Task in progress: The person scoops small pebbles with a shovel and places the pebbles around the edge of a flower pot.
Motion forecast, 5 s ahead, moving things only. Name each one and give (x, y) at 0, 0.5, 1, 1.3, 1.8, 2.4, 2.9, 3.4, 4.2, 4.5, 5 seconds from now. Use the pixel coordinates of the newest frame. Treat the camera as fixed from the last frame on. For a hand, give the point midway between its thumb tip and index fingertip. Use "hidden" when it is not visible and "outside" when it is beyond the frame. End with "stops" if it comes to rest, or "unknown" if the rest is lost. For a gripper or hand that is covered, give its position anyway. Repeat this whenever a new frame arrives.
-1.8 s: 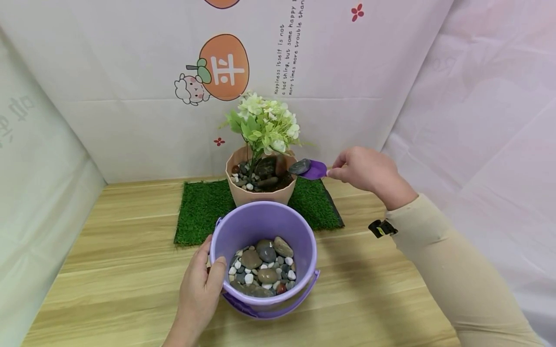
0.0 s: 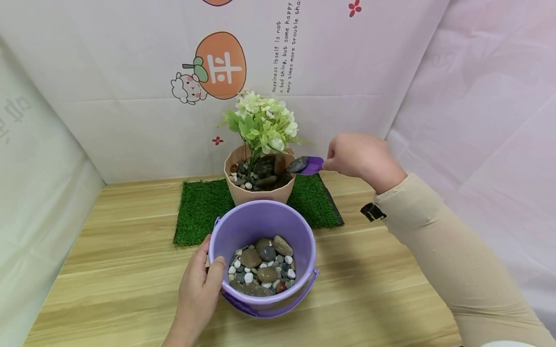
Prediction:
purple shovel with pink handle: (314, 165) (312, 164) (313, 165) (309, 164) (300, 175) (291, 204) (282, 223) (284, 232) (286, 245) (278, 242) (272, 243)
dark gray stone: (297, 165) (284, 175) stops
cream oval stone: (282, 245) (282, 245) (282, 245) (282, 245) (282, 245) (282, 245) (282, 245) (282, 245) (277, 247) (264, 252) (255, 253)
right hand: (335, 169) (336, 169) (335, 168) (331, 168) (327, 179) (321, 203) (315, 218) (302, 231) (300, 224) (298, 223) (296, 237)

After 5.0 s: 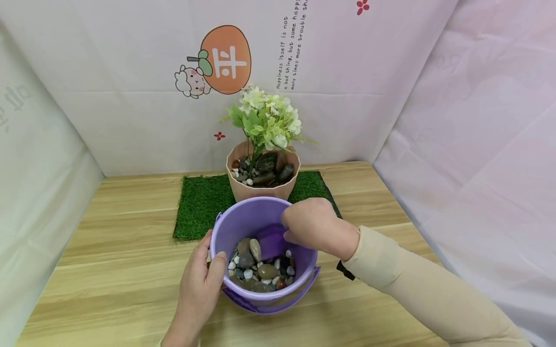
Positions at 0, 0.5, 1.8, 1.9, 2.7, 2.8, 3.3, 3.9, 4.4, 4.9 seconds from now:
purple shovel with pink handle: (274, 240) (263, 241) (253, 247) (253, 247) (253, 247) (253, 246) (254, 247) (257, 238) (273, 204) (283, 184)
cream oval stone: (255, 250) (240, 246) (233, 247) (232, 247) (229, 245) (230, 245) (233, 246) (234, 236) (250, 202) (263, 180)
right hand: (298, 235) (286, 244) (275, 245) (275, 245) (277, 247) (277, 247) (277, 248) (282, 238) (300, 208) (310, 188)

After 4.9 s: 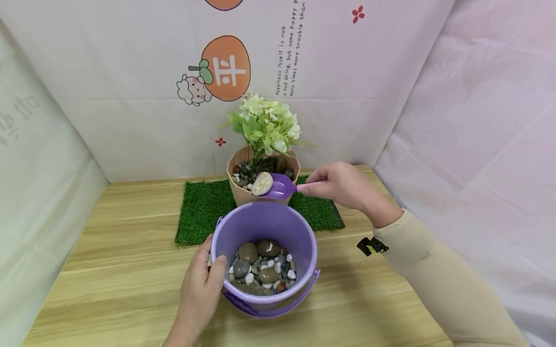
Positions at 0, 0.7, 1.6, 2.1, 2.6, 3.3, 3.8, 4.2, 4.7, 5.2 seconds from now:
purple shovel with pink handle: (282, 187) (286, 176) (283, 177) (281, 176) (279, 176) (276, 176) (276, 176) (279, 175) (280, 181) (276, 227)
cream oval stone: (262, 184) (268, 176) (264, 179) (263, 180) (263, 180) (247, 186) stops
right hand: (309, 191) (312, 178) (306, 177) (303, 174) (302, 173) (300, 174) (302, 174) (305, 173) (309, 180) (304, 219)

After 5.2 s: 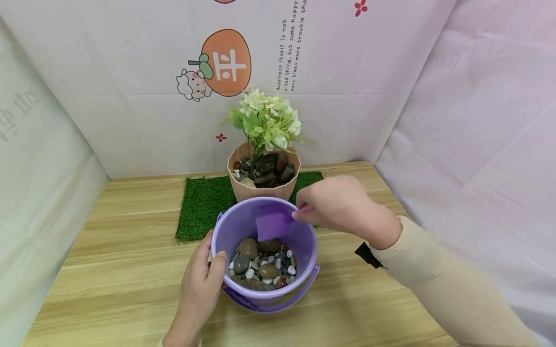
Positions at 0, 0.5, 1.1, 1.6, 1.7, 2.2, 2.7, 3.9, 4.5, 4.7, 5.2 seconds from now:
purple shovel with pink handle: (276, 224) (278, 240) (279, 251) (278, 251) (277, 251) (274, 251) (273, 250) (262, 241) (257, 243) (257, 242) (260, 238)
glossy brown oval stone: (269, 245) (269, 245) (268, 244) (268, 244) (267, 243) (265, 242) (263, 242) (245, 240) (238, 242) (237, 242) (239, 238)
right hand: (305, 216) (305, 239) (297, 245) (295, 247) (295, 247) (294, 249) (292, 246) (286, 243) (279, 241) (279, 241) (284, 240)

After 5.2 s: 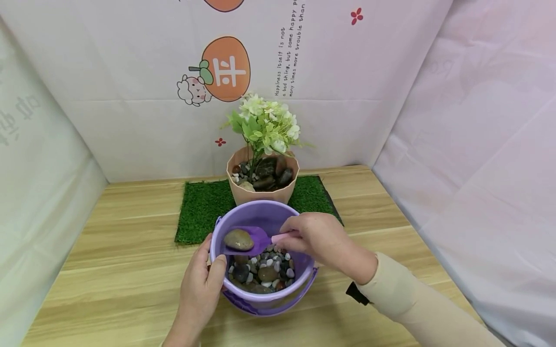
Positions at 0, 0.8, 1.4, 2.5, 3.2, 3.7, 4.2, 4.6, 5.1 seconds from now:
purple shovel with pink handle: (260, 240) (276, 207) (282, 194) (291, 176) (285, 177) (286, 178) (282, 185) (273, 211) (265, 238)
glossy brown oval stone: (239, 240) (255, 207) (262, 194) (274, 176) (266, 188) stops
right hand: (283, 242) (301, 213) (308, 200) (315, 179) (314, 179) (314, 180) (311, 189) (303, 211) (295, 236)

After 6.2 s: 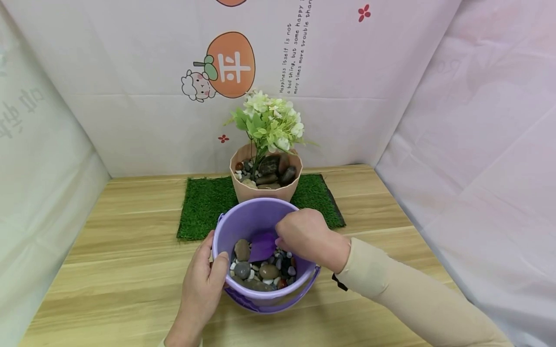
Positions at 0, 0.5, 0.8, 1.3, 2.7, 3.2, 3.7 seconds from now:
purple shovel with pink handle: (265, 245) (259, 244) (259, 246) (257, 250) (256, 246) (258, 239) (267, 226)
flat tan-brown stone: (242, 250) (241, 244) (241, 247) (240, 250) (236, 245) (236, 238) (245, 226)

